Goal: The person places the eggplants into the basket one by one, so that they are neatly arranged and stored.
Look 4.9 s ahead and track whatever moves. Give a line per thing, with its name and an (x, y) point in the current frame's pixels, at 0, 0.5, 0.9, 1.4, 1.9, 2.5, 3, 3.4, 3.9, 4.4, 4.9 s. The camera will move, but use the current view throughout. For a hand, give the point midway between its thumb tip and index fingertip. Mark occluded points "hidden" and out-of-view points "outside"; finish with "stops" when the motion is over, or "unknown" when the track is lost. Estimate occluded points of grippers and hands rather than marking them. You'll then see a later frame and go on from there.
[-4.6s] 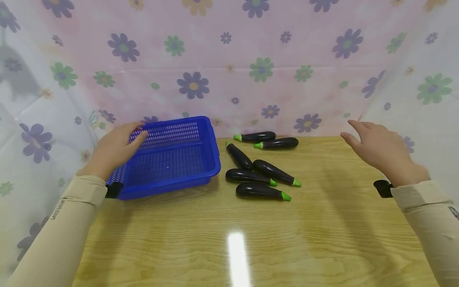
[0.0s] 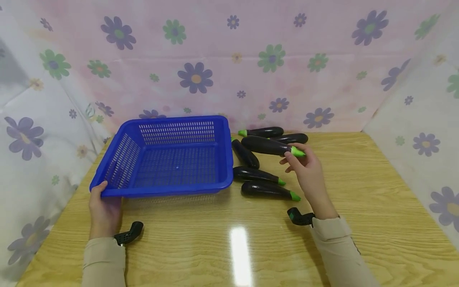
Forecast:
dark purple eggplant: (271, 147) (252, 152) (233, 165) (214, 175) (212, 176) (206, 177) (204, 176) (202, 175) (196, 177) (190, 177) (190, 177)
right hand: (292, 149) (274, 154) (253, 167) (227, 178) (226, 178) (224, 179) (224, 179) (224, 180) (225, 182) (234, 173) (247, 168)

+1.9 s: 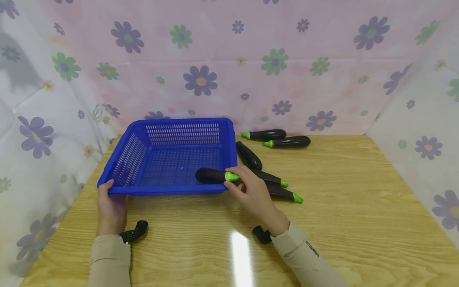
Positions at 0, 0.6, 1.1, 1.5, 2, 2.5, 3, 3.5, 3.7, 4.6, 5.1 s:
dark purple eggplant: (216, 176) (210, 177) (208, 176) (206, 175) (200, 177) (195, 177) stops
right hand: (229, 178) (227, 179) (228, 179) (228, 179) (229, 181) (237, 173) (250, 168) (256, 174) (257, 178) (261, 186) (263, 192)

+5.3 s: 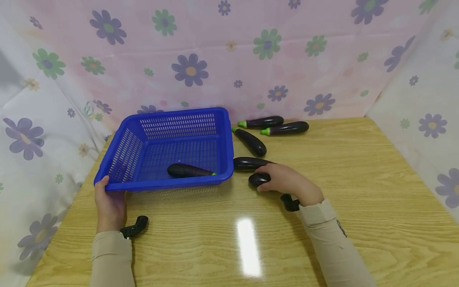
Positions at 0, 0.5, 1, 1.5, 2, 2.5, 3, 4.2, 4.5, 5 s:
dark purple eggplant: (265, 182) (267, 175) (265, 167) (273, 156) (274, 152) (271, 149) (269, 145) (260, 139) (247, 143) (232, 151)
right hand: (261, 182) (255, 169) (257, 155) (271, 141) (278, 136) (281, 133) (286, 130) (281, 131) (267, 139) (248, 151)

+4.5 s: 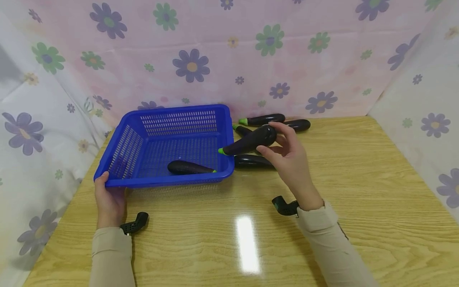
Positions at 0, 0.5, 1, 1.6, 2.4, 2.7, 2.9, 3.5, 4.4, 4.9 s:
dark purple eggplant: (250, 141) (234, 149) (221, 154) (212, 153) (210, 149) stops
right hand: (269, 136) (250, 149) (241, 153) (232, 159) (229, 161) (230, 162) (231, 162) (238, 159) (255, 160) (264, 158)

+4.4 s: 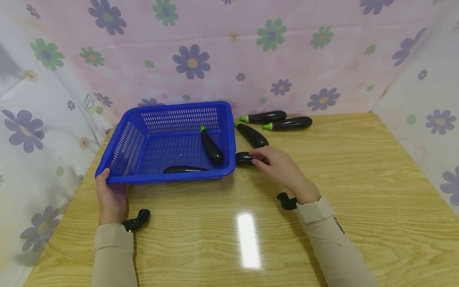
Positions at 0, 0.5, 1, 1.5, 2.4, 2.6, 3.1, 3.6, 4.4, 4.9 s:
dark purple eggplant: (255, 159) (255, 159) (259, 160) (260, 159) (259, 155) (260, 156) (262, 155) (264, 145) (266, 132) (263, 128)
right hand: (256, 158) (265, 156) (273, 162) (280, 165) (275, 149) (275, 147) (277, 143) (281, 134) (291, 126) (291, 123)

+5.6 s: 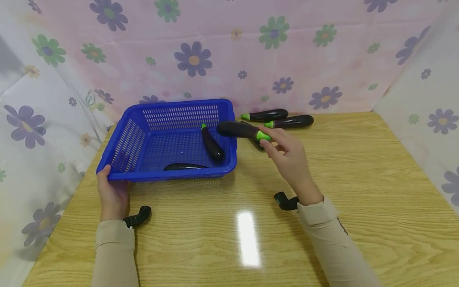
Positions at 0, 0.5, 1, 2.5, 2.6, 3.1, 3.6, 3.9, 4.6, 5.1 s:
dark purple eggplant: (242, 131) (230, 140) (224, 154) (196, 154) stops
dark purple eggplant: (257, 143) (257, 143) (257, 143) (257, 143) (257, 143) (257, 143) (257, 143) (245, 137) (251, 132) (253, 130)
right hand: (265, 136) (255, 143) (245, 152) (252, 153) (255, 151) (274, 144) (272, 141) (268, 139) (271, 135) (280, 128)

